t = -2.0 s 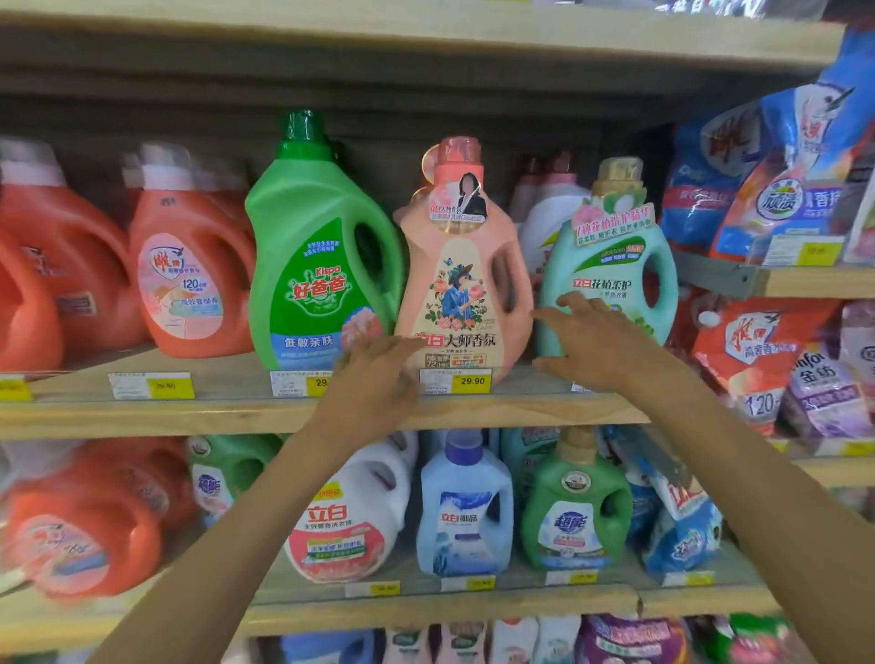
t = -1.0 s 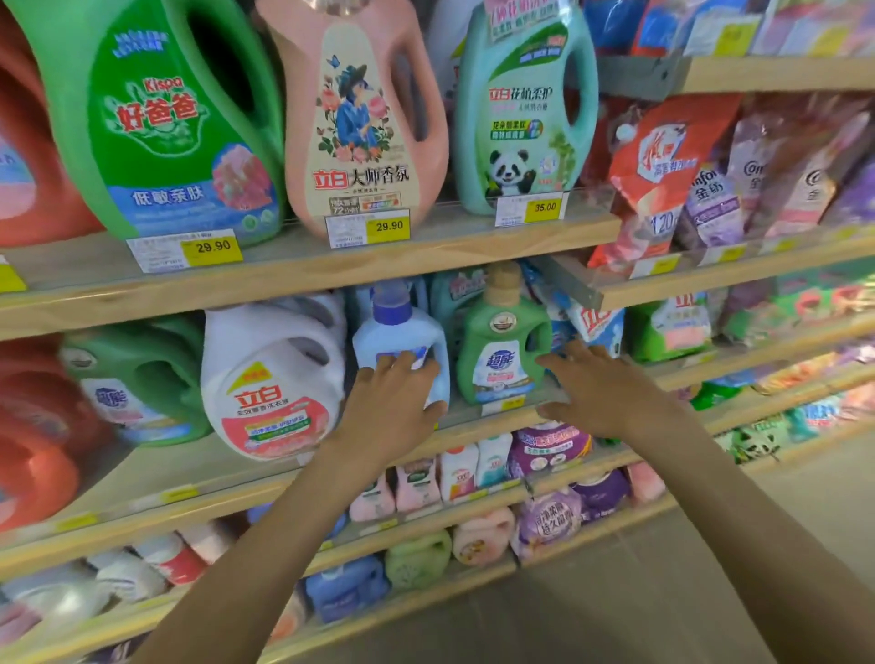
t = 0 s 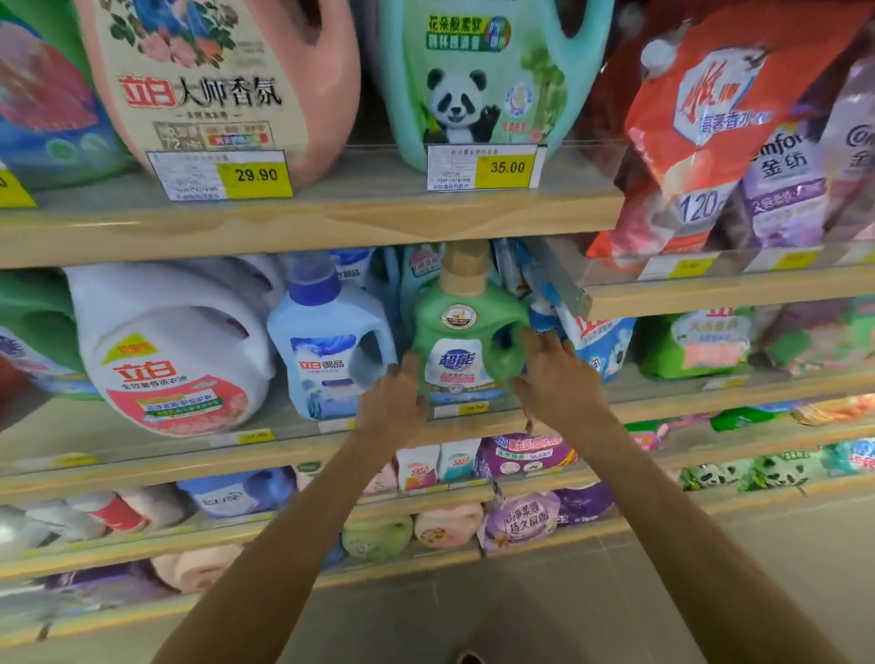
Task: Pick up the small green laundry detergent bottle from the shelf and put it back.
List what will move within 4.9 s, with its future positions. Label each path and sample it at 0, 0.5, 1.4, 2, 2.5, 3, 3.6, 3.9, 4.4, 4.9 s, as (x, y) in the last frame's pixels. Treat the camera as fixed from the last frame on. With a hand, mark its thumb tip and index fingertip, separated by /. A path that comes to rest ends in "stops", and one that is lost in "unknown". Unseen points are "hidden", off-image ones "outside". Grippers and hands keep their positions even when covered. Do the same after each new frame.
small green detergent bottle with gold cap: (466, 333) (465, 330) (472, 343) (401, 379) (208, 589) outside outside outside outside outside
left hand: (420, 396)/(416, 358) (458, 393)/(412, 342) (464, 396)/(424, 359) (394, 453)/(350, 409) outside/(95, 656) outside outside outside outside outside
right hand: (510, 380)/(527, 338) (489, 367)/(517, 291) (488, 383)/(511, 300) (433, 428)/(444, 308) (240, 598)/(226, 444) outside/(22, 615) outside outside outside outside

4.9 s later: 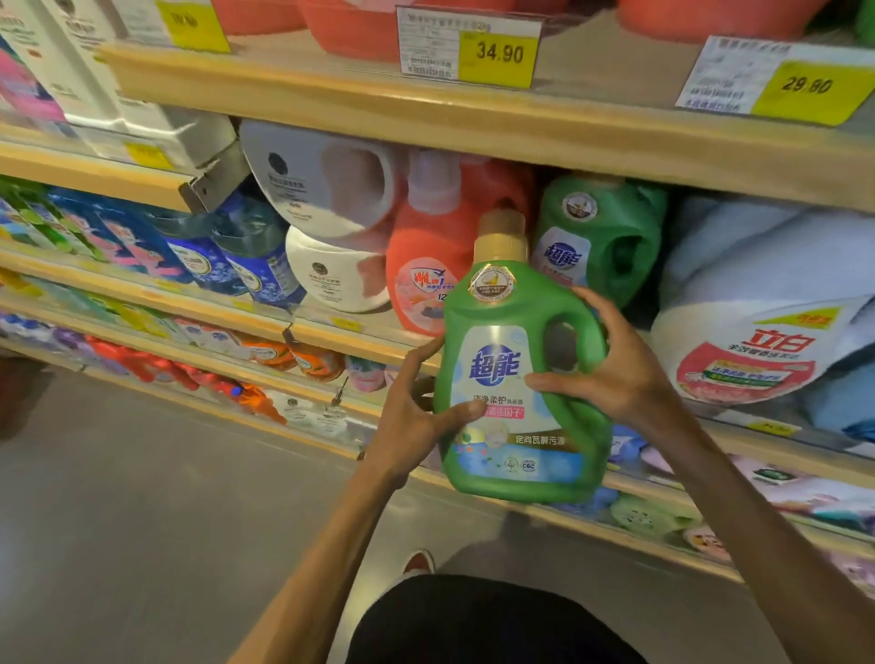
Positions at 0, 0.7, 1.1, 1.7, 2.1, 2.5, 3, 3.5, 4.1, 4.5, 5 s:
small green detergent bottle with gold cap: (521, 372) (586, 298) (593, 281) (583, 300) (585, 298) (585, 295) (586, 296) (581, 291) stops
left hand: (481, 410)/(449, 344) (542, 324)/(518, 243) (559, 309)/(545, 233) (551, 321)/(537, 244) (553, 318)/(541, 242) (550, 311)/(534, 239) (536, 319)/(544, 250) (530, 329)/(531, 293) (574, 386)/(575, 331) (696, 460)/(688, 386) outside
right hand: (528, 384)/(565, 284) (589, 310)/(680, 223) (596, 312)/(685, 233) (586, 334)/(663, 269) (586, 329)/(665, 265) (588, 332)/(667, 265) (602, 335)/(672, 265) (606, 373)/(659, 298) (698, 468)/(728, 400) (825, 560)/(861, 468) outside

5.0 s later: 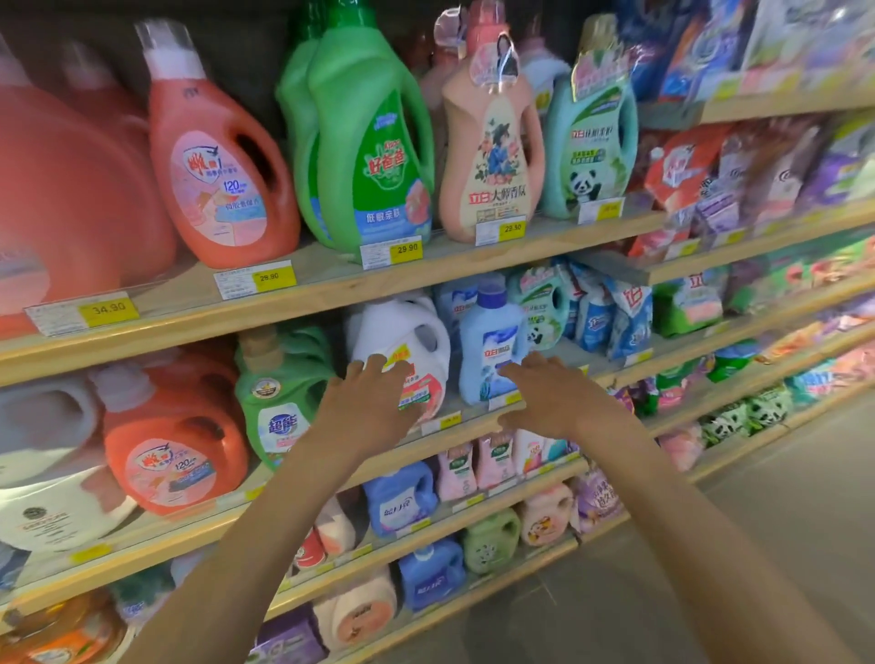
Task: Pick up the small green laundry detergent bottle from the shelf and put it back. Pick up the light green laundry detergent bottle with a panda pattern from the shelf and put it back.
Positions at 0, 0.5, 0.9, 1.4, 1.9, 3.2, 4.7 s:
light green panda detergent bottle: (591, 137) (591, 137) (591, 137) (591, 137) (591, 131) (637, 81) (611, 387)
left hand: (423, 402)/(410, 364) (519, 276)/(504, 253) (564, 212)/(554, 193) (600, 147)/(570, 100) (598, 174)/(546, 141) (616, 154)/(580, 100) (606, 417)/(564, 396)
right hand: (500, 416)/(499, 365) (604, 299)/(601, 259) (634, 230)/(630, 195) (643, 154)/(642, 121) (609, 148)/(621, 66) (664, 116)/(705, 10) (631, 370)/(610, 324)

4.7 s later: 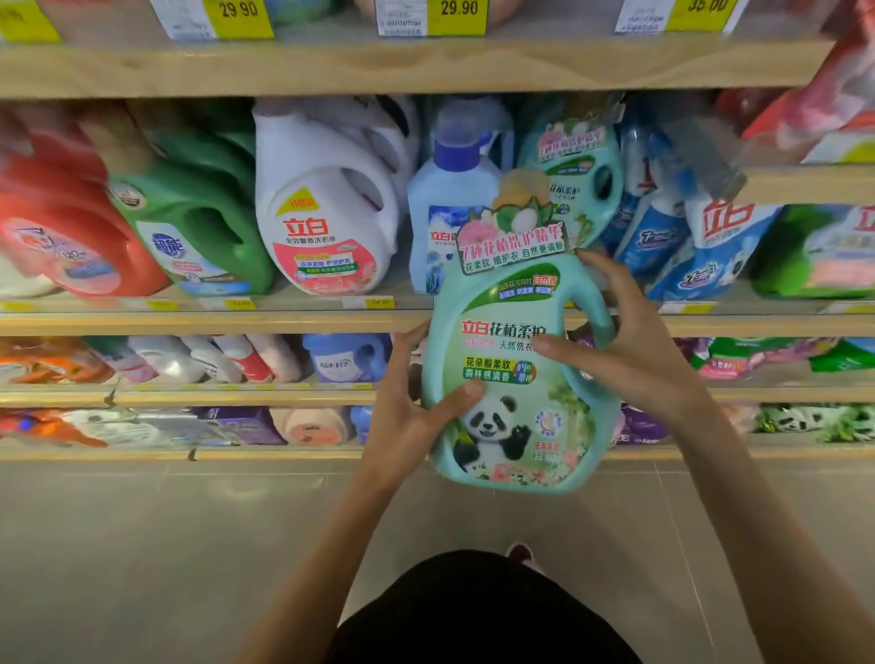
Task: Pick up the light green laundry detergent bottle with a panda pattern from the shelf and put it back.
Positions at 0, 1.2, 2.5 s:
light green panda detergent bottle: (517, 349) (588, 213) (579, 221)
left hand: (476, 388)/(442, 335) (570, 251)/(528, 205) (557, 270)/(525, 215)
right hand: (537, 339)/(575, 251) (613, 219)/(639, 145) (597, 247)/(630, 181)

